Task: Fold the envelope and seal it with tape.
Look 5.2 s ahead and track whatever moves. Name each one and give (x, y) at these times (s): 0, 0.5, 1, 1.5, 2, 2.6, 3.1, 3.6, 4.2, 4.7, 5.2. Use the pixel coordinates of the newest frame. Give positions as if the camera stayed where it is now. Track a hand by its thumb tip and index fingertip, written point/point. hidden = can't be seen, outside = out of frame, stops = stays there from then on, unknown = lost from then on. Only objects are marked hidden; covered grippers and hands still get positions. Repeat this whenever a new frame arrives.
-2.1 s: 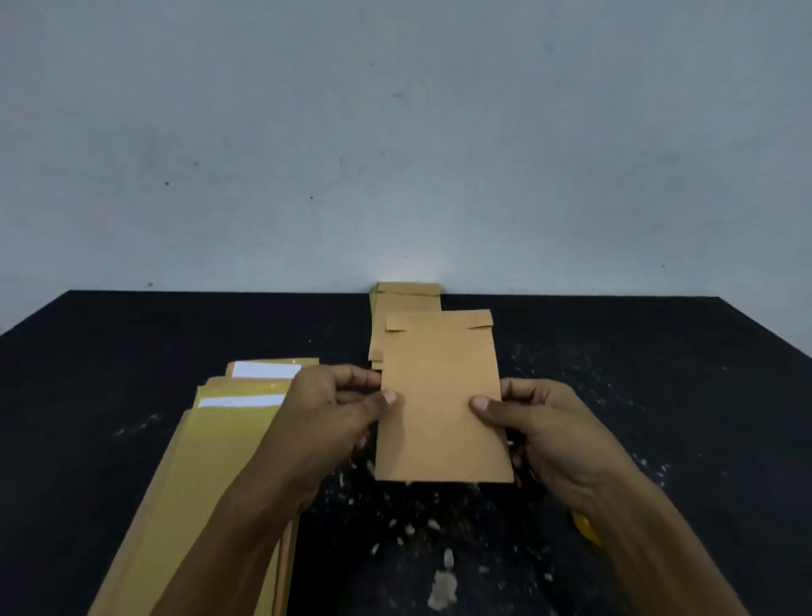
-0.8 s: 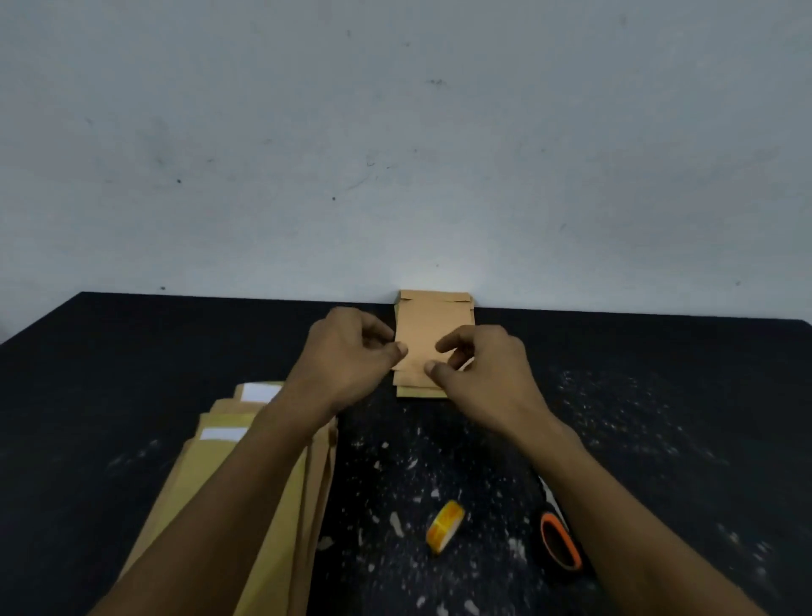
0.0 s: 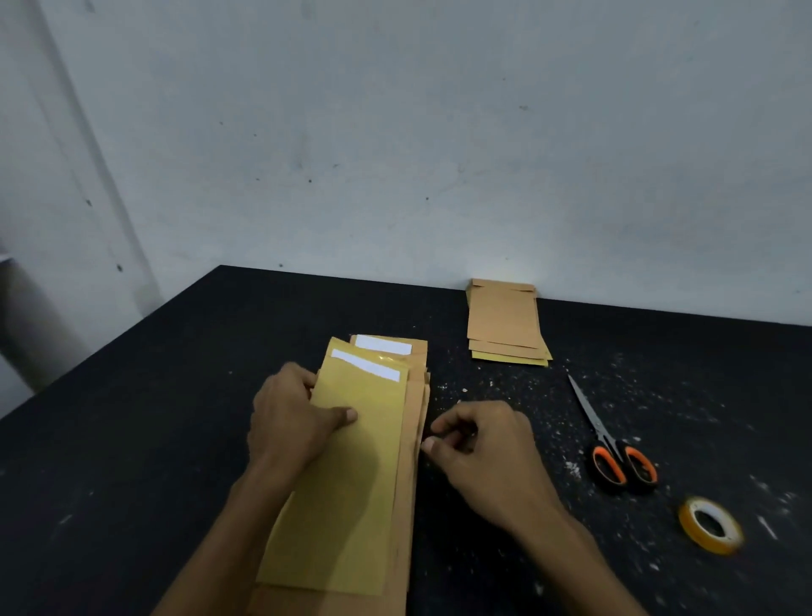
yellow envelope: (345, 464) (368, 453) (395, 469) (436, 486) (578, 600) outside outside outside stops
small yellow tape roll: (517, 440) (517, 440) (517, 440) (517, 440) (517, 440) (517, 440) (517, 440) (517, 445) (511, 415) (584, 460) (568, 481)
left hand: (356, 411)/(319, 384) (388, 386)/(379, 351) (419, 389)/(414, 348) (453, 410)/(439, 336) (500, 463)/(521, 459) (483, 482)/(517, 492) (520, 486)/(514, 490) (539, 429)/(512, 426) (526, 402)/(533, 409) (593, 468)/(579, 478) (612, 458)/(582, 478)
right hand: (422, 434)/(429, 429) (471, 332)/(462, 303) (485, 368)/(479, 318) (515, 378)/(492, 345) (599, 495)/(576, 464) (590, 526)/(585, 503) (575, 520)/(564, 503) (575, 516)/(563, 501) (573, 514)/(564, 497) (602, 453)/(606, 430) (593, 460)/(601, 441)

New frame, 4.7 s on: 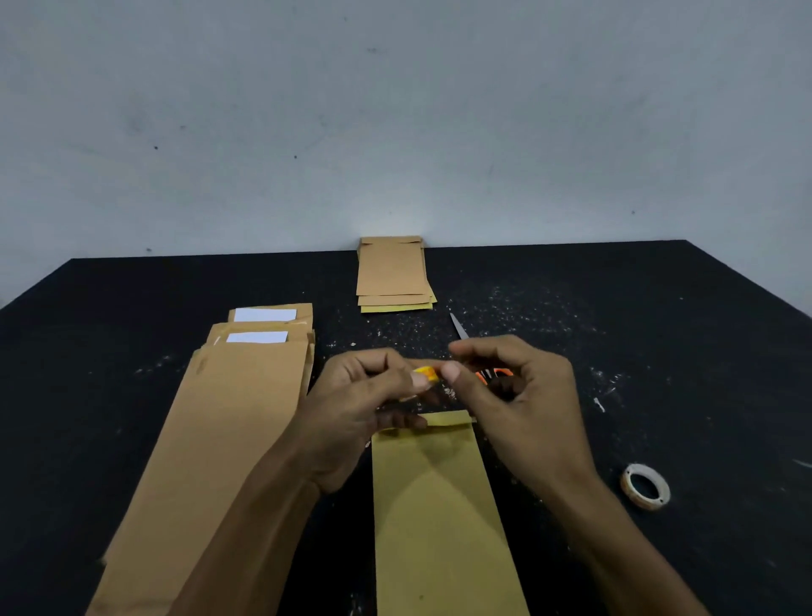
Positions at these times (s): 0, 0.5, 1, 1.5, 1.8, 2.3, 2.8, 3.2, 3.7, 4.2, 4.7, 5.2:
small yellow tape roll: (425, 377) (410, 398) (415, 372) (401, 381) (399, 352) (405, 375) (426, 419) (416, 425) (351, 386) (316, 456) (337, 431) (375, 425)
orange-handled scissors: (476, 359) (476, 359) (476, 359) (476, 359) (476, 359) (476, 359) (476, 359) (474, 356) (413, 360) (419, 434) (473, 371) (470, 364)
left hand: (431, 382)/(418, 393) (439, 368)/(425, 393) (414, 349)/(407, 323) (350, 298)/(327, 290) (376, 308)/(278, 252) (395, 323)/(272, 224) (422, 388)/(331, 253) (412, 392)/(334, 263) (345, 356)/(265, 237) (338, 422)/(332, 278) (349, 392)/(316, 247) (385, 390)/(347, 245)
right hand: (448, 369)/(450, 348) (438, 376)/(444, 359) (400, 402)/(407, 369) (398, 377)/(401, 405) (396, 370)/(388, 359) (404, 374)/(401, 406) (489, 361)/(480, 368) (485, 365)/(501, 351) (433, 400)/(426, 386) (459, 475)/(428, 447) (468, 384)/(488, 380) (465, 377)/(481, 357)

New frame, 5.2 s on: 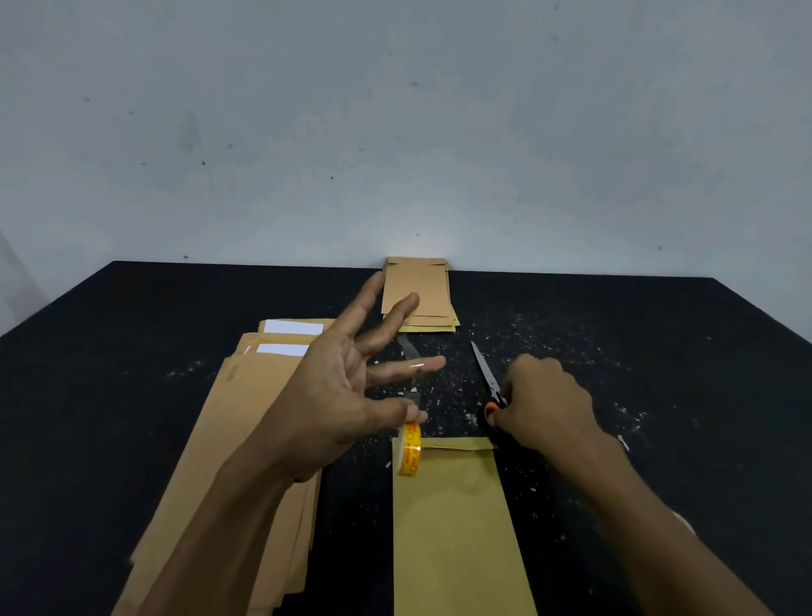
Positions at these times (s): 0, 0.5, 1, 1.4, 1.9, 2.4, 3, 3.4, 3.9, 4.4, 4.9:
small yellow tape roll: (409, 450) (429, 439) (419, 382) (415, 384) stops
left hand: (416, 414)/(387, 271) (438, 413)/(395, 280) (449, 407)/(422, 380) (420, 382)/(404, 390) (368, 304)/(371, 278) (326, 302)/(357, 270) (378, 361)/(376, 315) (381, 345)/(415, 359) (407, 403)/(415, 421) (410, 431)/(412, 449) (429, 441)/(411, 453)
right hand: (488, 405)/(505, 385) (436, 397)/(421, 400) (424, 351)/(423, 357) (429, 373)/(418, 373) (427, 358)/(429, 352) (403, 345)/(406, 358) (470, 313)/(475, 318) (497, 339)/(497, 348) (479, 393)/(481, 404) (477, 437)/(481, 452) (461, 446)/(477, 456)

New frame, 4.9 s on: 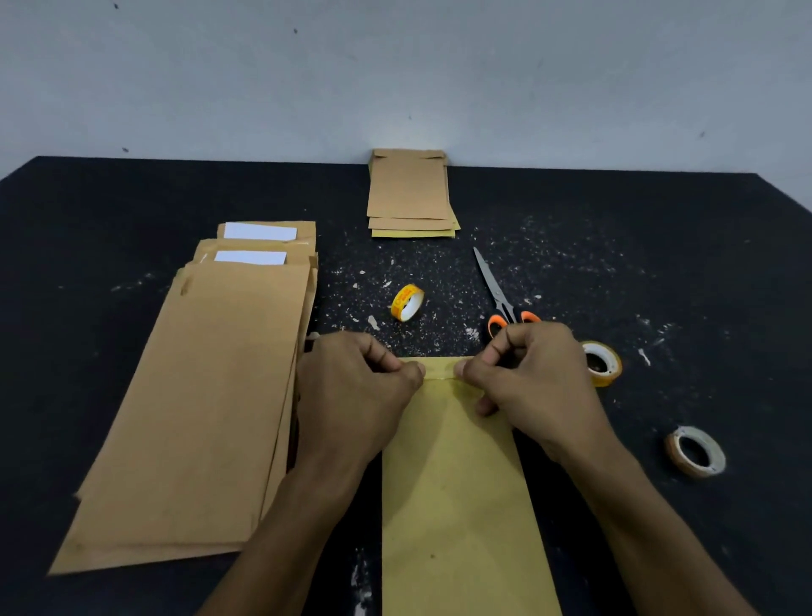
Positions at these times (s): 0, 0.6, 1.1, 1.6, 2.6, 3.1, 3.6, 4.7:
yellow envelope: (459, 483) (459, 483) (459, 483) (454, 510) (429, 214) (410, 173) (406, 175) (404, 183)
long brown envelope: (206, 368) (206, 368) (206, 368) (206, 368) (206, 368) (206, 368) (206, 368) (227, 380)
left hand: (423, 360)/(402, 374) (422, 365)/(387, 374) (404, 369)/(398, 341) (402, 367)/(396, 345) (390, 218)/(390, 216) (385, 181)/(377, 183) (388, 171)/(376, 172) (231, 313)/(178, 278)
right hand: (459, 364)/(478, 375) (455, 369)/(477, 378) (476, 373)/(487, 388) (484, 383)/(515, 367) (457, 268)/(446, 260) (426, 200)/(438, 197) (414, 195)/(440, 185) (294, 311)/(300, 300)

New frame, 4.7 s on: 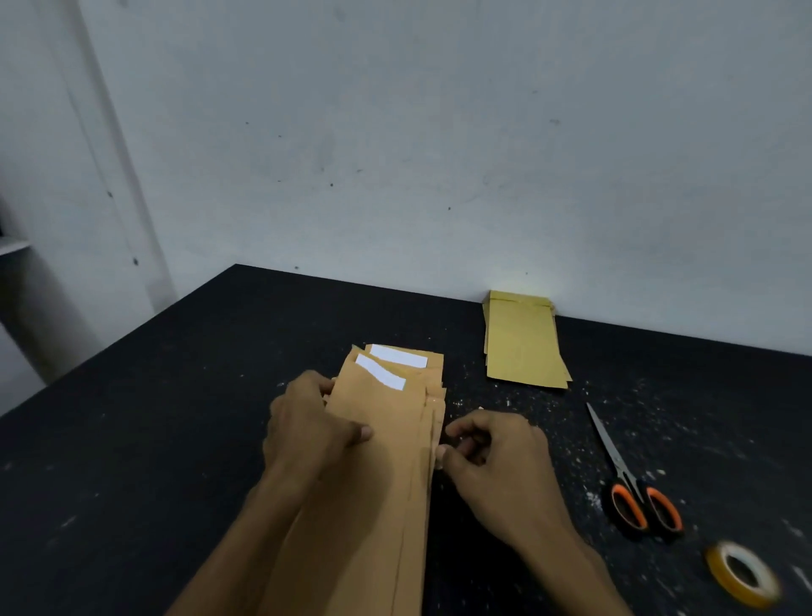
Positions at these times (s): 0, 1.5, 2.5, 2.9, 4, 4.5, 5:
long brown envelope: (353, 489) (451, 506) outside outside stops
small yellow tape roll: (528, 452) (528, 452) (528, 452) (529, 452) (508, 439) (547, 442) (567, 428)
left hand: (374, 429)/(337, 389) (462, 389)/(473, 344) (524, 499)/(534, 481) (539, 422)/(515, 448) (535, 425)/(544, 441) (561, 421)/(582, 416) (565, 404)/(590, 380)
right hand: (436, 444)/(442, 434) (509, 392)/(493, 363) (582, 533)/(569, 511) (569, 535)/(569, 527) (575, 535)/(570, 510) (581, 530)/(581, 489) (580, 453)/(555, 453)

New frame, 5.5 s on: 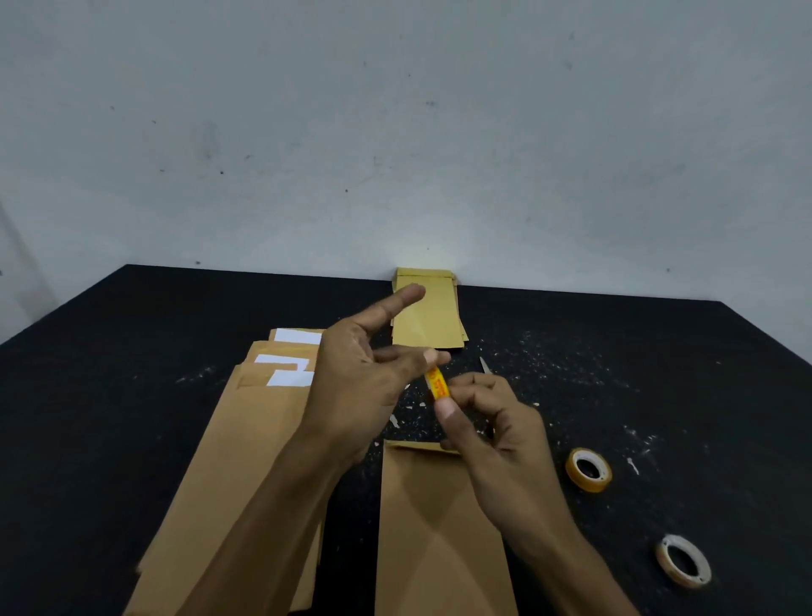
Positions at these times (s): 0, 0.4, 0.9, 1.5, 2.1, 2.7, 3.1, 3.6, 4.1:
small yellow tape roll: (438, 385) (445, 408) (449, 442) (420, 433) (356, 476) (392, 438) (419, 445) (436, 450) (427, 388)
orange-handled scissors: (486, 367) (486, 367) (510, 410) (494, 376) (468, 472) (518, 405) (506, 409) (489, 370) hidden
left hand: (435, 355)/(422, 284) (450, 379)/(424, 274) (456, 412)/(453, 302) (428, 403)/(425, 289) (381, 441)/(426, 332) (402, 410)/(413, 291) (429, 417)/(434, 296) (447, 429)/(440, 309) (459, 412)/(427, 387)
right hand: (432, 393)/(423, 404) (454, 402)/(427, 425) (503, 421)/(520, 412) (490, 412)/(481, 385) (486, 517)/(461, 479) (499, 420)/(527, 424) (494, 427)/(518, 407) (445, 406)/(434, 412) (443, 359)/(441, 366)

